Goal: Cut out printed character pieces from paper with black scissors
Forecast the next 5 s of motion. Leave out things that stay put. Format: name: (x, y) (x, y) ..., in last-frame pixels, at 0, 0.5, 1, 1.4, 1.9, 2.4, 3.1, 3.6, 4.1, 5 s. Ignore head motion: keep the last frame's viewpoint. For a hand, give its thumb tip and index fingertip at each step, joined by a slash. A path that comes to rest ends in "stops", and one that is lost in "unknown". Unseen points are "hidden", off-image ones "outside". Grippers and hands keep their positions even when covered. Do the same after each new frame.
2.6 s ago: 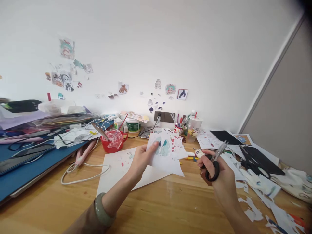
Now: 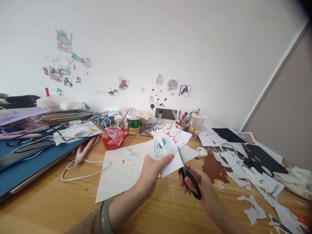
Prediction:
black-handled scissors: (187, 175) (188, 175) (189, 175) (190, 175) (189, 177) (190, 177) (193, 179) (195, 183) (195, 180) (197, 177)
paper with teal and red character prints: (172, 148) (173, 149) (173, 149) (174, 150) (173, 151) (174, 151) (174, 154) stops
left hand: (172, 154)/(171, 147) (173, 156)/(172, 151) (174, 156)/(173, 153) (175, 158)/(174, 154) (170, 152)/(170, 152) (171, 154)/(170, 154) (172, 154)/(171, 153) (171, 155)/(173, 153) (171, 155)/(172, 151) (172, 154)/(171, 152)
right hand: (184, 175)/(180, 171) (186, 176)/(180, 170) (185, 176)/(182, 171) (186, 176)/(181, 170) (187, 176)/(183, 181) (187, 176)/(184, 181) (187, 174)/(181, 175) (187, 174)/(178, 165) (188, 175)/(181, 168) (193, 182)/(184, 170)

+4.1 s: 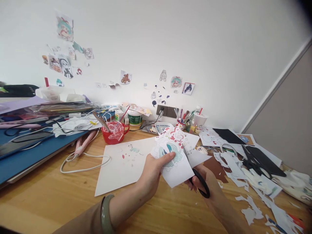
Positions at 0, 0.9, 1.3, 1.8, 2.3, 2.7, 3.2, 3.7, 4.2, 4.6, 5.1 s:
black-handled scissors: (198, 179) (199, 176) (200, 177) (199, 175) (191, 176) (189, 175) (190, 177) (192, 178) (194, 179) (192, 178) (193, 176)
paper with teal and red character prints: (177, 153) (177, 152) (177, 152) (176, 150) (166, 144) (170, 144) (174, 153) (174, 155) (174, 155) (173, 155) (175, 154)
left hand: (174, 152)/(174, 149) (175, 152)/(174, 150) (175, 153)/(174, 150) (176, 153)/(175, 151) (165, 146)/(163, 149) (169, 148)/(168, 149) (176, 157)/(174, 154) (177, 159)/(176, 155) (176, 160)/(176, 155) (176, 159)/(176, 154) (177, 156)/(176, 152)
right hand: (191, 174)/(182, 166) (196, 181)/(186, 168) (194, 186)/(190, 173) (194, 180)/(187, 171) (190, 170)/(182, 177) (186, 172)/(181, 177) (184, 176)/(182, 173) (188, 177)/(180, 172) (185, 181)/(184, 175) (185, 182)/(182, 174) (190, 175)/(184, 175)

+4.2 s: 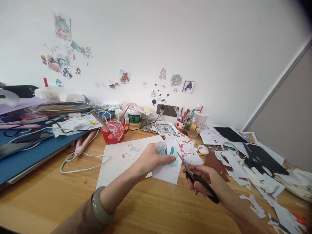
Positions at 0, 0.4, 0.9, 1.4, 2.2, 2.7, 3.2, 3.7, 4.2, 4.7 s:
left hand: (177, 159)/(176, 154) (176, 158)/(176, 154) (178, 156)/(176, 151) (178, 155)/(176, 152) (178, 155)/(177, 150) (179, 156)/(178, 152) (179, 158)/(178, 153) (176, 152)/(174, 151) stops
right hand: (187, 181)/(185, 174) (186, 182)/(183, 173) (191, 174)/(185, 174) (191, 174)/(183, 169) (190, 173)/(183, 167) (190, 174)/(184, 170) (191, 175)/(184, 168) (190, 178)/(183, 171) (191, 177)/(184, 173) (191, 177)/(184, 174)

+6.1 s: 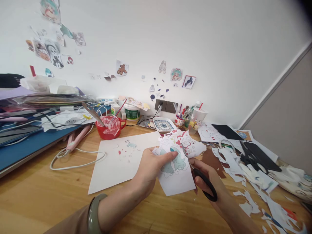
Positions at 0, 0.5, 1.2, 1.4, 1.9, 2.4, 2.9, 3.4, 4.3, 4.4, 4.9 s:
black-handled scissors: (200, 179) (200, 178) (202, 179) (202, 180) (201, 179) (203, 179) (207, 179) (206, 181) (207, 184) (207, 184) (206, 182)
paper with teal and red character prints: (179, 158) (179, 158) (179, 159) (180, 159) (180, 160) (180, 161) (181, 164) stops
right hand: (195, 177)/(183, 170) (194, 177)/(183, 170) (195, 177)/(183, 170) (195, 177)/(183, 169) (193, 176)/(183, 167) (197, 175)/(183, 167) (195, 175)/(186, 169) (189, 171)/(184, 166) (185, 170)/(180, 163) (186, 170)/(181, 162) (186, 177)/(183, 166)

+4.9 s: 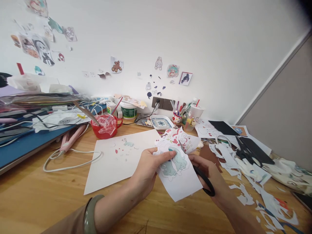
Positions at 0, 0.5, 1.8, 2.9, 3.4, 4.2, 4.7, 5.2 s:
black-handled scissors: (202, 177) (201, 177) (196, 174) (196, 168) stops
paper with teal and red character prints: (178, 161) (177, 160) (173, 155) stops
left hand: (177, 151)/(176, 153) (177, 151)/(176, 152) (172, 146)/(171, 145) (172, 145)/(173, 148) (172, 146)/(173, 147) stops
right hand: (183, 173)/(180, 162) (188, 175)/(183, 166) (186, 176)/(182, 167) (190, 168)/(183, 165) (186, 172)/(182, 164) (191, 169)/(180, 165) (190, 170)/(182, 164) (199, 170)/(185, 170)

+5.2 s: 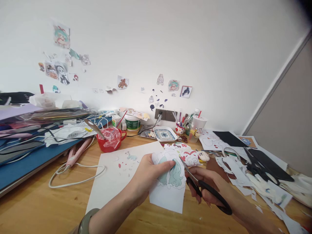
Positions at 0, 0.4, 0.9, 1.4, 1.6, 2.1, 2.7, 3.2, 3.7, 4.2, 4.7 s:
left hand: (175, 161)/(176, 160) (176, 163)/(177, 163) (176, 168)/(174, 167) (175, 167)/(173, 167) (176, 167)/(173, 166) (175, 167)/(172, 166) (175, 166)/(172, 166) (175, 167)/(172, 167) (175, 166)/(174, 163) stops
right hand: (202, 190)/(190, 189) (194, 198)/(186, 183) (195, 205)/(187, 189) (196, 204)/(188, 191) (195, 204)/(187, 188) (196, 202)/(188, 190) (199, 201)/(188, 191) (195, 199)/(186, 191) (197, 196)/(187, 187) (206, 194)/(189, 190) (204, 198)/(190, 189)

